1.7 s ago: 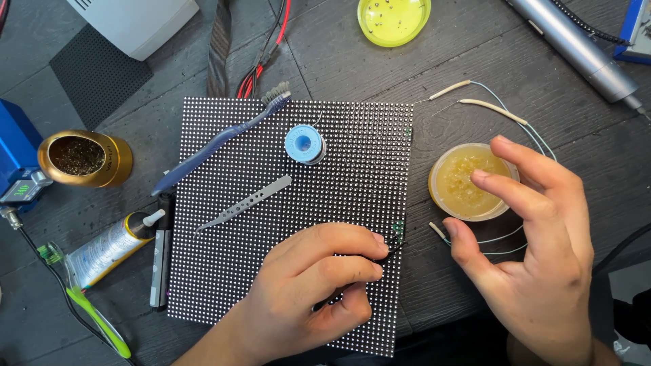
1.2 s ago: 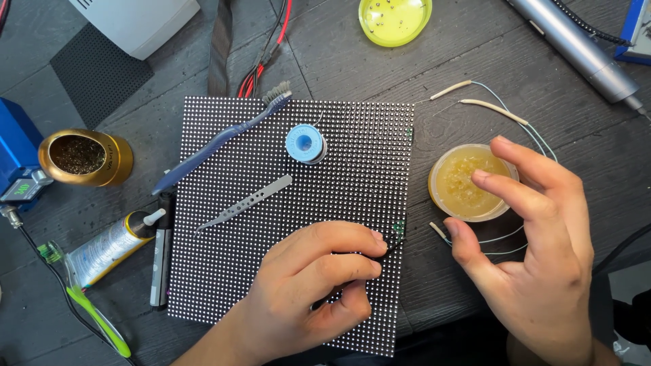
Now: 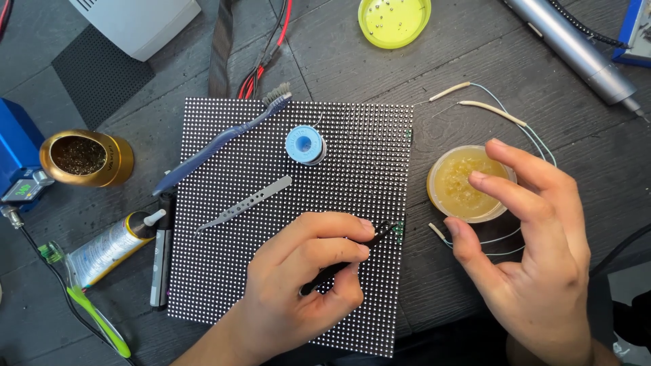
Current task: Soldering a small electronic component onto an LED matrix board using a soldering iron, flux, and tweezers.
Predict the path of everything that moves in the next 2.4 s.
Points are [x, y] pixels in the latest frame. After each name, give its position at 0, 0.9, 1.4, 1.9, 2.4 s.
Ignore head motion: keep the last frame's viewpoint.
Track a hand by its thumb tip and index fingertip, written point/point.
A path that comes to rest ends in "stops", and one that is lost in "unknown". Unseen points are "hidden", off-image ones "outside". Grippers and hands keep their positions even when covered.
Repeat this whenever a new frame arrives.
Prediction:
black tweezers: [346, 262] [346, 264] [344, 261] [338, 233] [346, 220]
left hand: [354, 253]/[363, 252] [361, 256]/[367, 250] [361, 253]/[363, 248] [347, 238]/[344, 229] [339, 234]/[337, 241]
right hand: [456, 215]/[479, 177] [454, 215]/[479, 180] [457, 217]/[482, 179] [465, 212]/[481, 176] [470, 257]/[503, 221]

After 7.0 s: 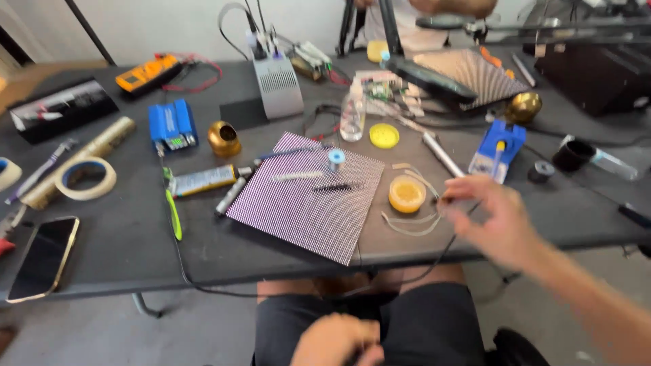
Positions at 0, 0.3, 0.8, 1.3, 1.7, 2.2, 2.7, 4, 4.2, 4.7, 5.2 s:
small copper wire spool: [439, 201] [409, 284] [384, 294] [380, 280] [357, 253] [355, 278] [359, 290] [368, 288] [372, 283] [355, 253] [343, 247]
left hand: [381, 343]/[392, 328] [408, 332]/[384, 259] [374, 303]/[370, 279] [354, 281]/[357, 275] [337, 256]/[339, 254] [333, 276]/[335, 275] [341, 287]/[341, 283] [345, 289]/[345, 286] [341, 289]/[343, 288] [317, 260]/[317, 260] [309, 246]/[310, 247]
right hand: [447, 212]/[447, 188] [410, 294]/[409, 272] [388, 308]/[389, 275] [376, 289]/[385, 272] [360, 263]/[366, 247] [358, 282]/[355, 272] [363, 298]/[357, 276] [373, 294]/[371, 286] [376, 288]/[375, 281] [359, 252]/[356, 249] [339, 237]/[339, 240]

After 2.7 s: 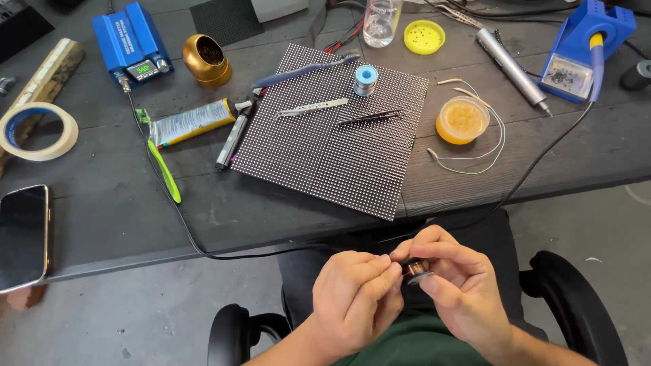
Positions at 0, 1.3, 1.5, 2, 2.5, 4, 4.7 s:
small copper wire spool: [415, 270] [427, 268] [431, 261] [406, 223] [384, 209] [390, 202] [392, 206]
left hand: [397, 275]/[395, 269] [400, 274]/[400, 270] [394, 274]/[396, 273] [359, 238]/[359, 239] [341, 212]/[343, 215] [366, 214]/[374, 214] [366, 209]/[374, 208]
right hand: [420, 280]/[412, 255] [433, 275]/[431, 265] [438, 267]/[436, 259] [413, 222]/[408, 217] [377, 196]/[377, 199] [389, 212]/[390, 196] [394, 215]/[391, 200]

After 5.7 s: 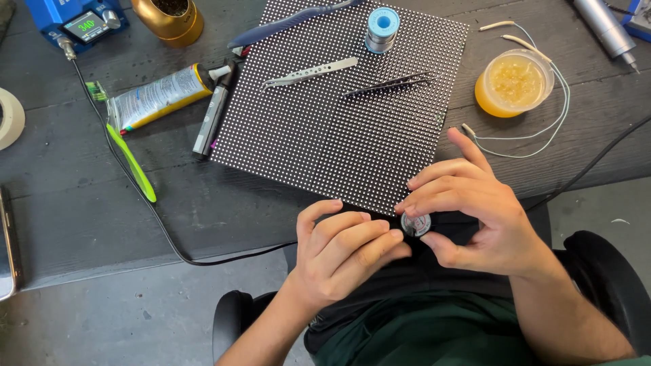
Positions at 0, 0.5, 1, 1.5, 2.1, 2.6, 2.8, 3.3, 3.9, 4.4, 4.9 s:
small copper wire spool: [415, 222] [411, 206] [411, 203] [416, 200] [413, 205] [410, 207] [409, 205] [407, 202] [409, 203] [405, 203] [403, 203]
left hand: [405, 245]/[395, 234] [408, 257]/[376, 230] [405, 247]/[371, 229] [402, 278]/[367, 229] [392, 220]/[400, 226] [402, 225]/[395, 224] [409, 233]/[394, 220] [406, 236]/[387, 222] [390, 220]/[386, 221] [390, 224]/[391, 226] [393, 229]/[394, 228]
right hand: [416, 227]/[412, 216] [419, 209]/[409, 201] [407, 217]/[416, 189] [423, 207]/[424, 187] [414, 212]/[419, 187] [414, 212]/[416, 194] [416, 211]/[417, 188] [408, 211]/[421, 180] [410, 208]/[418, 180] [406, 215]/[411, 195] [404, 218]/[412, 204]

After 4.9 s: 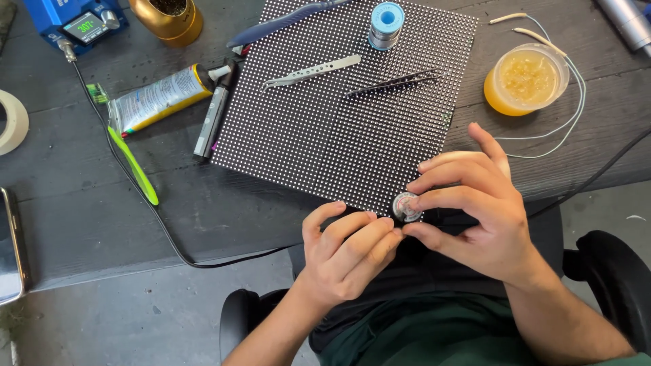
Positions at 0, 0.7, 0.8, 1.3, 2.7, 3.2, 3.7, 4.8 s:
blue and yellow soldering iron: hidden hidden hidden hidden hidden outside outside [209, 283]
blue solder wire spool: [386, 25] [386, 25] [386, 25] [386, 25] [386, 25] [386, 25] [386, 25] [379, 40]
left hand: [396, 235]/[397, 233] [398, 236]/[395, 236] [399, 236]/[397, 238] [401, 243]/[402, 247] [359, 243]/[356, 243] [363, 258]/[364, 244] [359, 293]/[363, 270] [211, 293]/[218, 278]
right hand: [408, 223]/[416, 208] [409, 221]/[415, 210] [407, 221]/[414, 210] [408, 220]/[415, 209] [424, 218]/[428, 196] outside outside [366, 72]/[379, 24]

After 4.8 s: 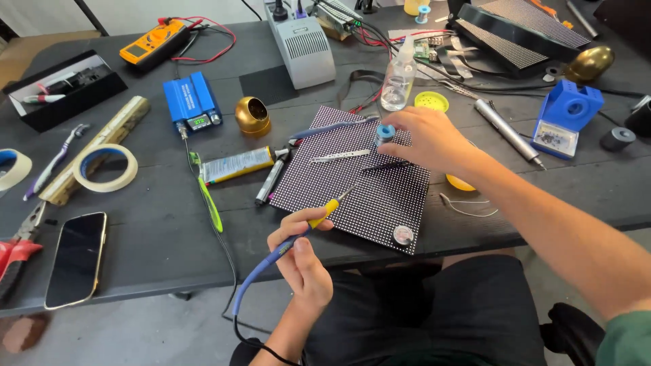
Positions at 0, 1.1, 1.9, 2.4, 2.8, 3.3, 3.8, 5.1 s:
blue and yellow soldering iron: [303, 228] [326, 216] [406, 226] [388, 262] [400, 271] [396, 273] [396, 266] [338, 224]
blue solder wire spool: [386, 135] [467, 248] [449, 257] [443, 275] [448, 271] [438, 277] [440, 279] [433, 264]
left hand: [299, 240]/[304, 232] [309, 224]/[312, 217] [420, 257]/[416, 253] [412, 273]/[400, 280] [423, 283]/[408, 291] [419, 280]/[407, 289] [421, 283]/[411, 281] [327, 225]/[331, 223]
right hand: [380, 148]/[386, 127] [470, 248]/[462, 234] [439, 264]/[451, 259] [449, 263]/[436, 268] [464, 251]/[430, 269] [440, 283]/[434, 263] [440, 287]/[448, 270] [427, 276]/[445, 258]

